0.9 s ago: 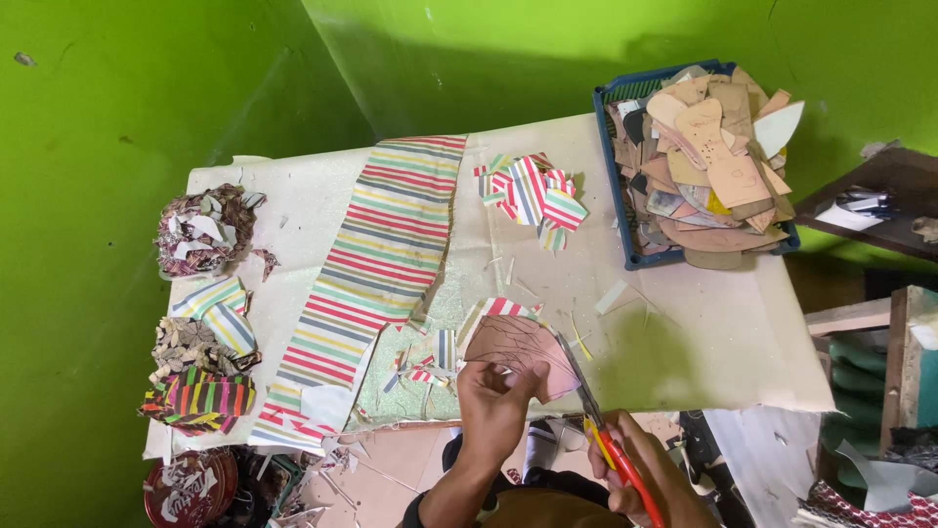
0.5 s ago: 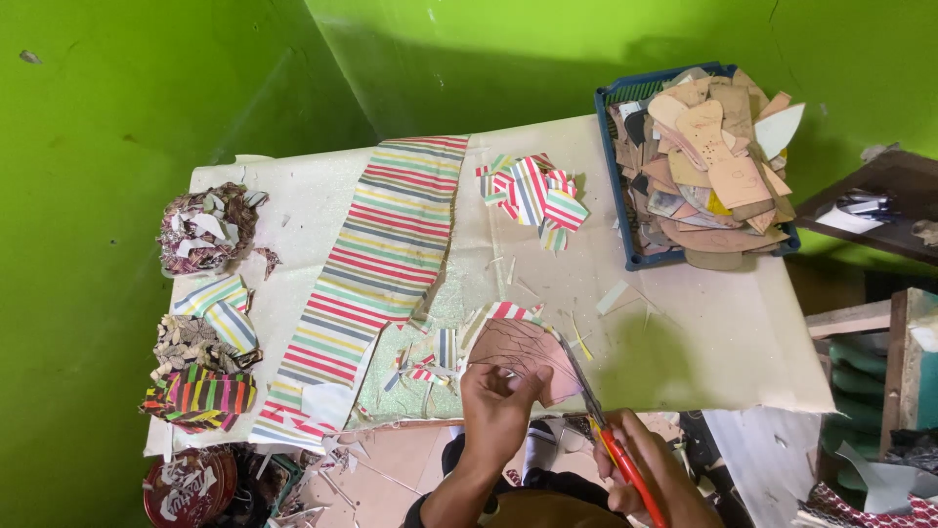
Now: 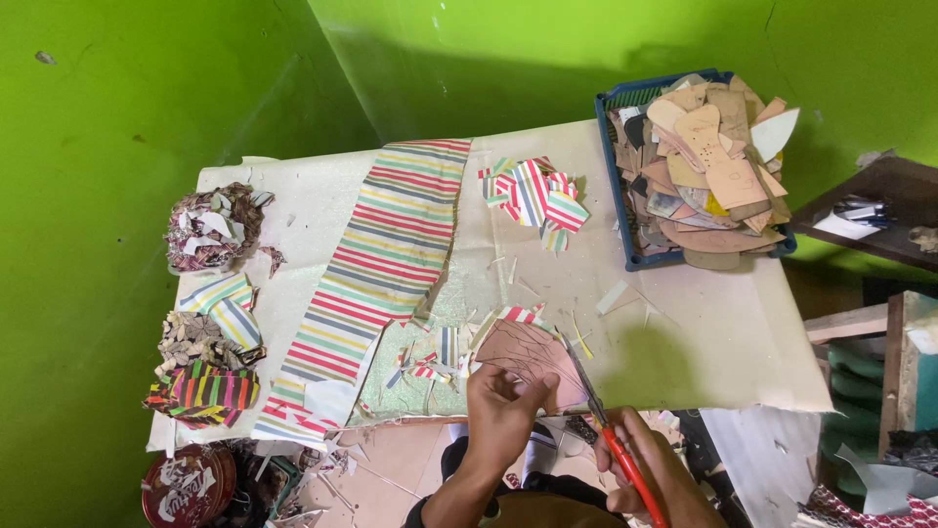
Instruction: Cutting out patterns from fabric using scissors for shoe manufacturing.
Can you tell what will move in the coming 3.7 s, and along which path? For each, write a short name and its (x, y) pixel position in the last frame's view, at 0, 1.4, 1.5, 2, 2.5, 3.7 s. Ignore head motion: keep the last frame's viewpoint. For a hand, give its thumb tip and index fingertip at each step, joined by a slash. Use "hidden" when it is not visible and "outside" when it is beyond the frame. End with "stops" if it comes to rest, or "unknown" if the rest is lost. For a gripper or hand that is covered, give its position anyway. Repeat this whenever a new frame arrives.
red-handled scissors: (604, 421) (612, 439) (613, 438) (618, 440) (634, 429) (614, 391)
pink pattern template with striped fabric piece: (526, 356) (534, 381) (535, 382) (540, 385) (522, 371) (551, 377)
left hand: (551, 378)/(542, 366) (559, 402)/(554, 392) (559, 403)/(554, 392) (566, 408)/(556, 401) (548, 393)/(540, 382) (554, 375)/(558, 366)
right hand: (607, 501)/(593, 430) (622, 522)/(606, 450) (621, 522)/(609, 452) outside/(621, 458) (652, 497)/(628, 443) (595, 420)/(610, 398)

